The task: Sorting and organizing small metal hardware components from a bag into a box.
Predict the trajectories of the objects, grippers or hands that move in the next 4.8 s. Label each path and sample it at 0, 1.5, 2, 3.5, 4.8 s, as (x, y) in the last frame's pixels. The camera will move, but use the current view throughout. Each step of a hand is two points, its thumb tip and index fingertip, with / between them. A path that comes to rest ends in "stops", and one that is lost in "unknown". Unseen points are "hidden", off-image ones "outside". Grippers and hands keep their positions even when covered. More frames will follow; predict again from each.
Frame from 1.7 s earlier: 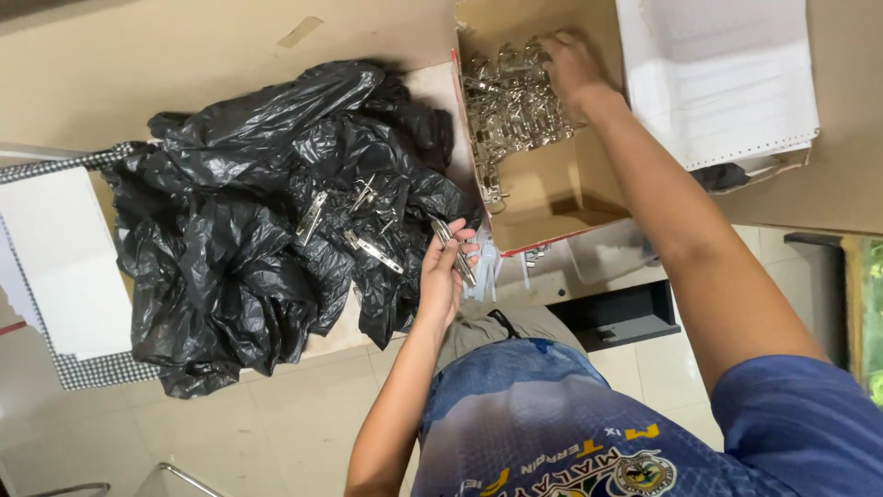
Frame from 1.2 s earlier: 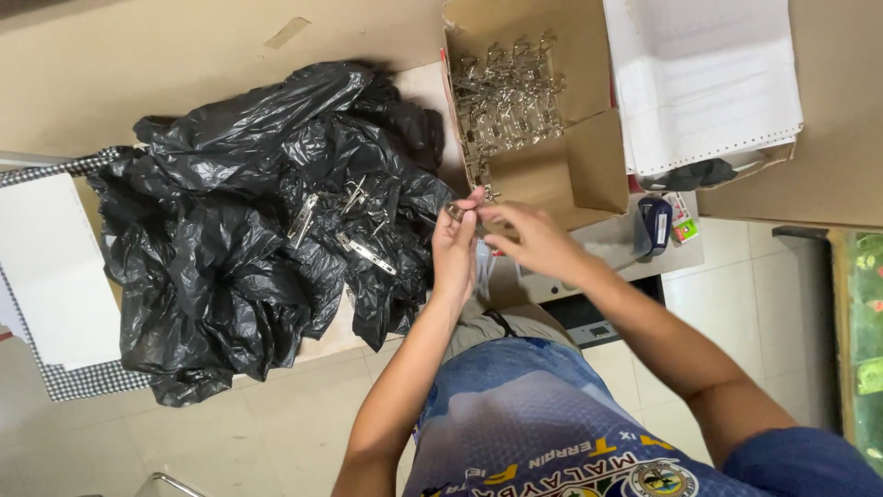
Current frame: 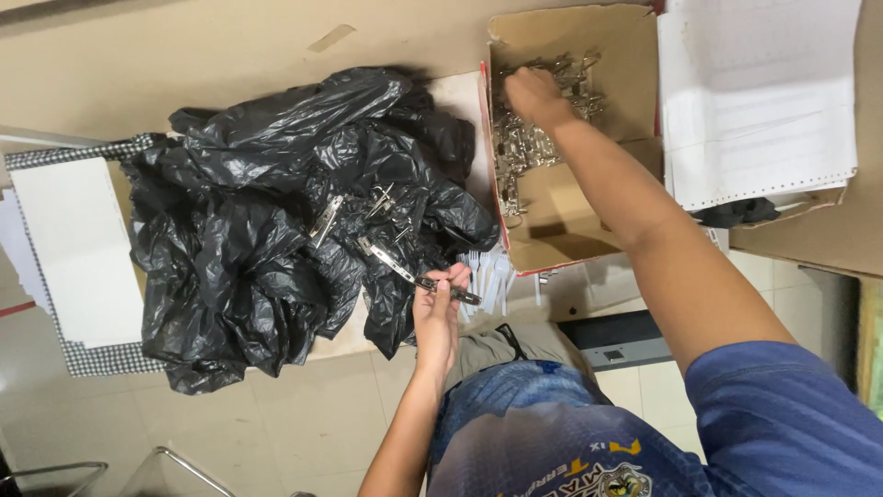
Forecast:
silver metal clip bar: (448, 290) (459, 274) (514, 200) hidden hidden
silver metal clip bar: (386, 258) (386, 258) (386, 258) (386, 258) (364, 249)
left hand: (443, 281)/(446, 274) (453, 267)/(458, 255) (518, 194)/(524, 177) (528, 205)/(514, 182) (383, 327)/(393, 323)
right hand: (522, 91)/(521, 100) (574, 105)/(571, 109) (530, 218)/(534, 198) (574, 141)/(570, 134) (356, 291)/(354, 287)

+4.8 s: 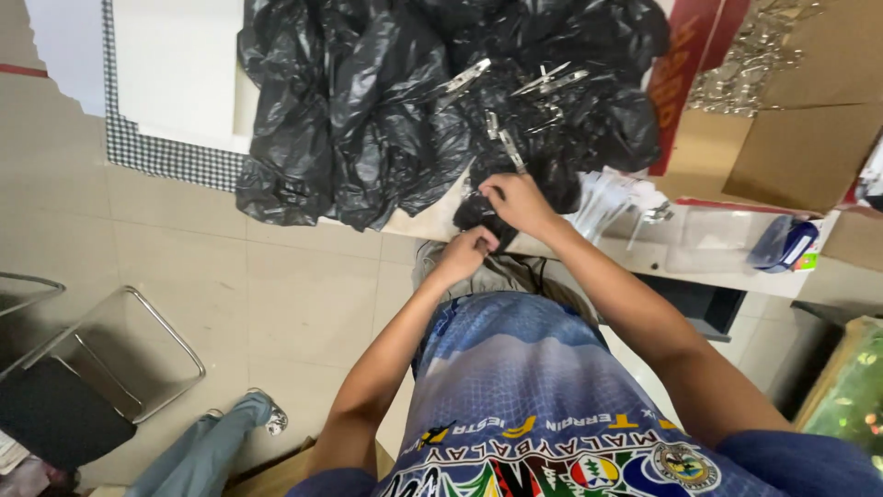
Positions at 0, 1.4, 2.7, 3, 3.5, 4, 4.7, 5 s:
silver metal clip bar: (509, 148) (401, 217) (449, 208) (459, 222) (453, 232) (538, 238) (694, 126) (621, 217)
silver metal clip bar: (465, 77) (488, 78) (450, 212) (460, 224) (456, 234) (551, 239) (711, 132) (636, 207)
silver metal clip bar: hidden hidden (526, 159) (587, 195) (842, 58) (741, 45) hidden hidden
left hand: (483, 240)/(494, 240) (412, 225)/(411, 233) (453, 219)/(448, 212) (440, 226)/(459, 213) (452, 244)/(458, 234) (563, 237)/(558, 230) (720, 132)/(720, 130) (632, 192)/(642, 188)
right hand: (486, 190)/(482, 186) (486, 104)/(486, 99) (527, 177)/(535, 165) (579, 204)/(588, 189) (833, 65)/(846, 48) (809, 45)/(800, 35) (800, 107)/(802, 94) (783, 37)/(778, 25)

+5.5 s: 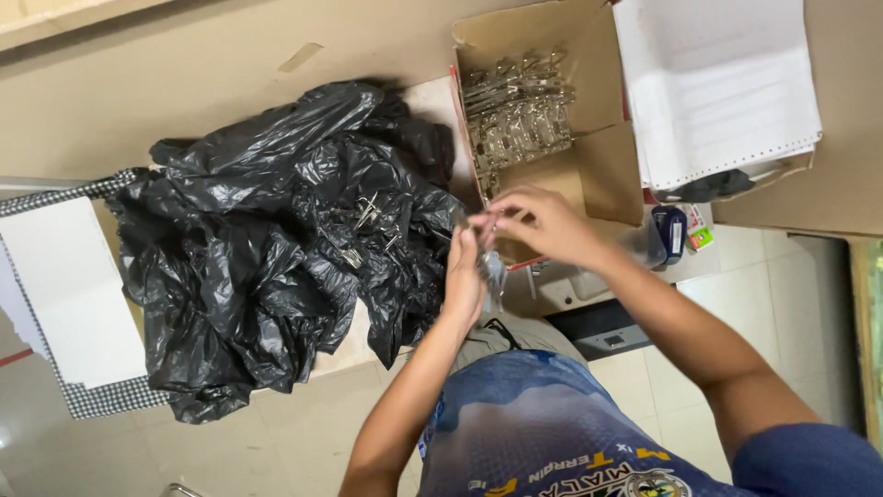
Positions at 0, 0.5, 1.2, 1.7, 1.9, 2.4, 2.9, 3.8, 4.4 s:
silver metal clip bar: (487, 248) (492, 240) (499, 215) (505, 94) hidden hidden hidden hidden hidden
silver metal clip bar: (349, 255) (349, 255) (349, 255) (349, 255) (349, 255) (349, 255) (349, 255) (351, 249) (284, 329)
left hand: (464, 228)/(488, 219) (474, 208)/(478, 183) (477, 201)/(497, 198) (466, 226)/(464, 200) (439, 270)/(444, 246) (415, 300)/(425, 289) (318, 339)/(331, 331) (275, 332)/(290, 324) (294, 306)/(309, 308)
right hand: (499, 224)/(491, 209) (541, 126)/(541, 110) (513, 227)/(504, 209) (525, 90)/(522, 83) (497, 82)/(484, 65) (516, 233)/(511, 232) (343, 340)/(338, 334) (361, 260)/(365, 255) (357, 315)/(351, 307)

